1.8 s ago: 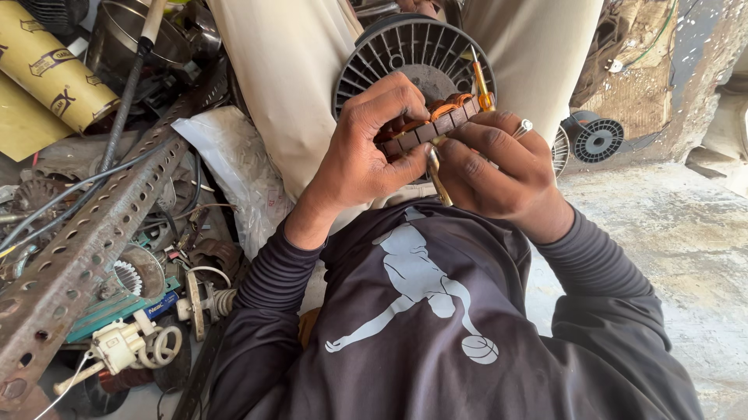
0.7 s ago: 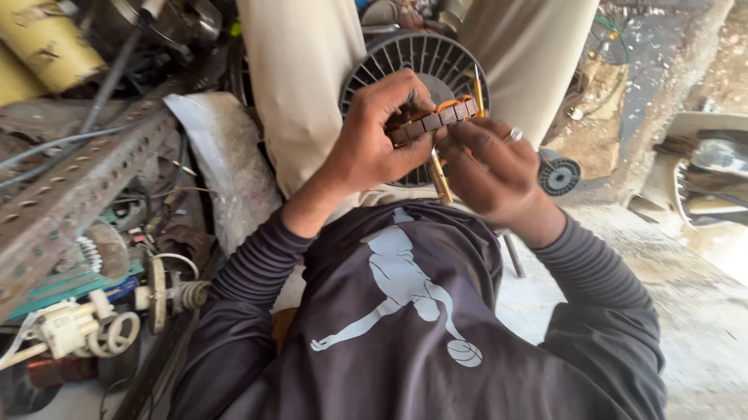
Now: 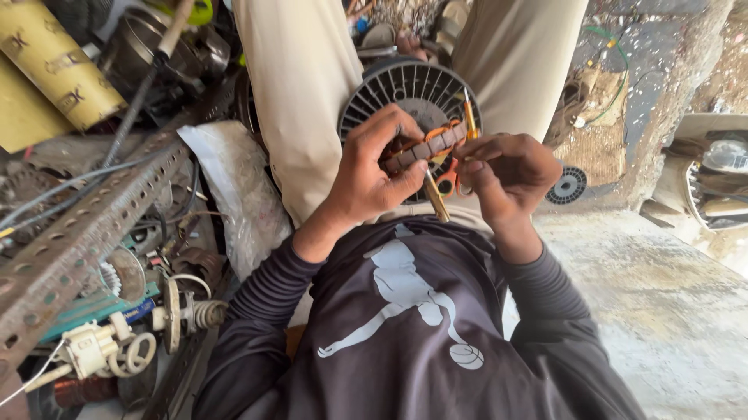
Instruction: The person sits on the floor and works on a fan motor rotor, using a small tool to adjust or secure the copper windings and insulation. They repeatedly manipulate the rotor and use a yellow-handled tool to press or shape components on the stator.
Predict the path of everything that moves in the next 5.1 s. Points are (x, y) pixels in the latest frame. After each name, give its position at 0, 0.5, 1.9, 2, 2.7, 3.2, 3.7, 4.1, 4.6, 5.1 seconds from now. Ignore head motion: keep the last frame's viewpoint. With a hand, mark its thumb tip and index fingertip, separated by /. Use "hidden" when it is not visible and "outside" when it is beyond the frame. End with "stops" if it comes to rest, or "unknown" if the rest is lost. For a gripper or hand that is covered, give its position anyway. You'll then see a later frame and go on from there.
fan motor stator with copper windings and shaft: (423, 149) (427, 158) (425, 156) (426, 157) (434, 148) (435, 148) (434, 146) (437, 144) (427, 145) (427, 143)
small yellow insulation paper piece: (437, 158) (447, 164) (434, 163) (440, 166) (444, 171) (448, 175) (448, 173) (445, 178) (454, 164) (434, 157)
left hand: (420, 161)/(411, 143) (432, 169)/(419, 148) (433, 169)/(416, 152) (434, 170)/(418, 151) (450, 165)/(442, 156) (440, 171)/(439, 166) (448, 175)/(442, 164) (449, 175)/(443, 166) (451, 163)/(429, 115) (430, 152)/(425, 124)
right hand: (472, 157)/(476, 155) (454, 163)/(461, 162) (448, 160)/(445, 162) (451, 158)/(452, 161) (460, 165)/(469, 161) (454, 170)/(461, 173) (453, 174)/(462, 168) (450, 176)/(455, 170) (459, 162)/(466, 161) (446, 156)/(449, 156)

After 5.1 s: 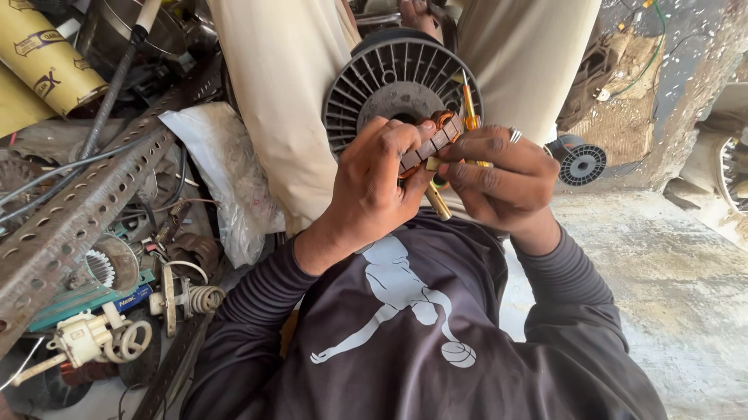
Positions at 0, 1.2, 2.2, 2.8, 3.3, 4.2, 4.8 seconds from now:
small yellow insulation paper piece: (432, 165) (432, 170) hidden (456, 156) (442, 164) (443, 164) (436, 166)
left hand: (429, 156)/(422, 130) (426, 164)/(419, 131) (435, 162)/(418, 136) (430, 165)/(420, 132) (421, 172)/(407, 149) stops
right hand: (447, 163)/(449, 165) (447, 161)/(447, 166) (513, 153)/(511, 150) (457, 156)/(465, 157) (453, 161)/(449, 161) stops

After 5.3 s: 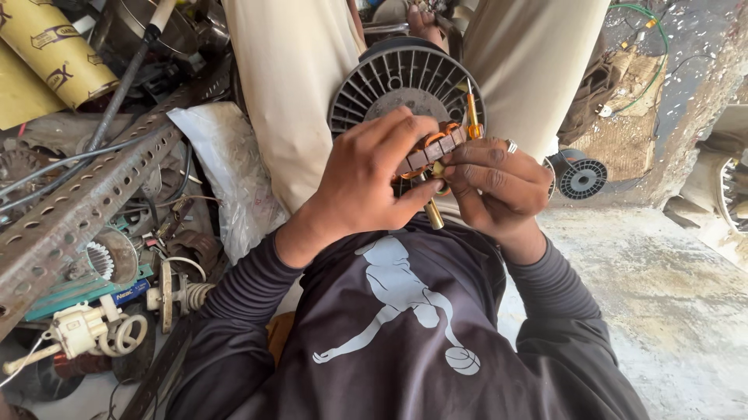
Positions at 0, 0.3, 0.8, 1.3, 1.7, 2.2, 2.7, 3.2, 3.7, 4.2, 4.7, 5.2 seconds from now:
fan motor stator with copper windings and shaft: (425, 155) (427, 158) (425, 159) (423, 162) (422, 159) (412, 164) (414, 157) (411, 154) (411, 156) (412, 161) (414, 157) (422, 150)
left hand: (433, 180)/(429, 135) (426, 168)/(427, 145) (426, 169)/(423, 156) (427, 171)/(420, 159) (426, 172)/(420, 157) (406, 180)/(408, 145) (416, 172)/(398, 154) (413, 167)/(401, 148) (413, 168)/(402, 147) (413, 174)/(405, 151) (411, 171)/(403, 147) (432, 184)/(427, 170)
right hand: (449, 164)/(455, 168) (450, 168)/(452, 170) (452, 164)/(451, 172) (445, 168)/(448, 173) (439, 166)/(446, 174) (434, 173)/(438, 175) (435, 176)/(432, 167) (436, 164)/(427, 161) (431, 166)/(424, 162) (449, 169)/(449, 169) (483, 164)/(479, 161) (453, 173)/(459, 169)

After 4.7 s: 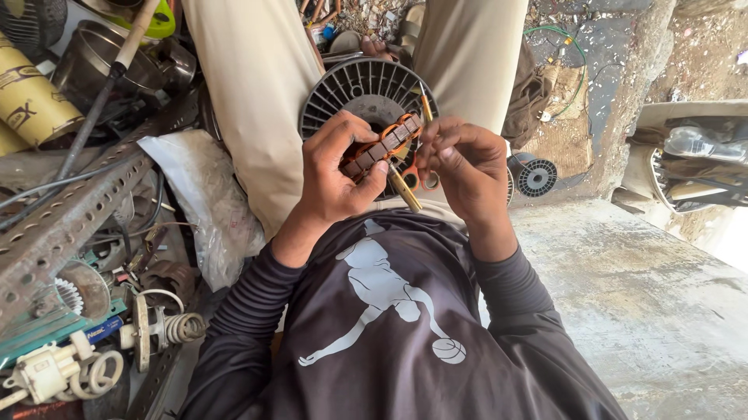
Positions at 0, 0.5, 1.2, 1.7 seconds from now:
left hand: (380, 162)/(370, 140) (401, 168)/(394, 156) (399, 171)/(394, 160) (379, 163)/(369, 133)
right hand: (443, 150)/(439, 147) (418, 162)/(422, 158) (407, 169)/(411, 164) (419, 145)/(425, 147)

